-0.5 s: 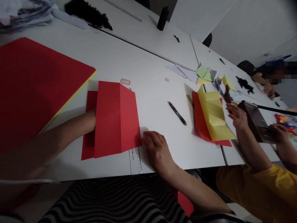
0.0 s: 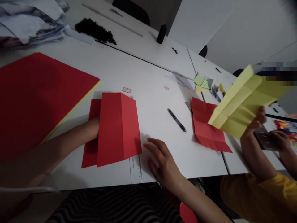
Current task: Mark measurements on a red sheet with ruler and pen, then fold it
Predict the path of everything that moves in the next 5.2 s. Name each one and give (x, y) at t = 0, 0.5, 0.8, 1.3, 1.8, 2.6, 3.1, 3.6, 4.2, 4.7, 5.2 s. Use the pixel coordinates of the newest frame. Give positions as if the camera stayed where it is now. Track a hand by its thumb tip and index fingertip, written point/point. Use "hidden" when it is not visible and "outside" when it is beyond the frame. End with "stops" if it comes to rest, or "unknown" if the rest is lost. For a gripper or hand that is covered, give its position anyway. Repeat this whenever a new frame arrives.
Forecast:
red paper sheet with parallel creases: hidden (126, 126) (138, 119) (149, 116) (150, 115) (150, 116) (150, 116) (150, 117) (149, 117) stops
clear plastic ruler: hidden (133, 141) (130, 132) (128, 126) (128, 128) (129, 128) (123, 130) (128, 135) (136, 136) (132, 133) (131, 131)
right hand: (150, 159)/(144, 145) (152, 128)/(153, 114) (171, 112)/(168, 114) (182, 109)/(178, 108) (185, 109)/(179, 107) (185, 110)/(180, 108) (184, 110)/(179, 109) (182, 111)/(179, 112) stops

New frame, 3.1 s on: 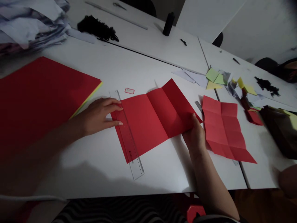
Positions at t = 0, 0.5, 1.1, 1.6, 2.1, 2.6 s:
clear plastic ruler: (126, 134) (131, 141) (138, 142) (135, 139) (133, 136) (134, 136)
left hand: (123, 122)/(122, 112) (126, 127)/(126, 116) (133, 131)/(135, 118) (132, 129)/(132, 115) (130, 127)/(130, 113) (130, 126)/(131, 113)

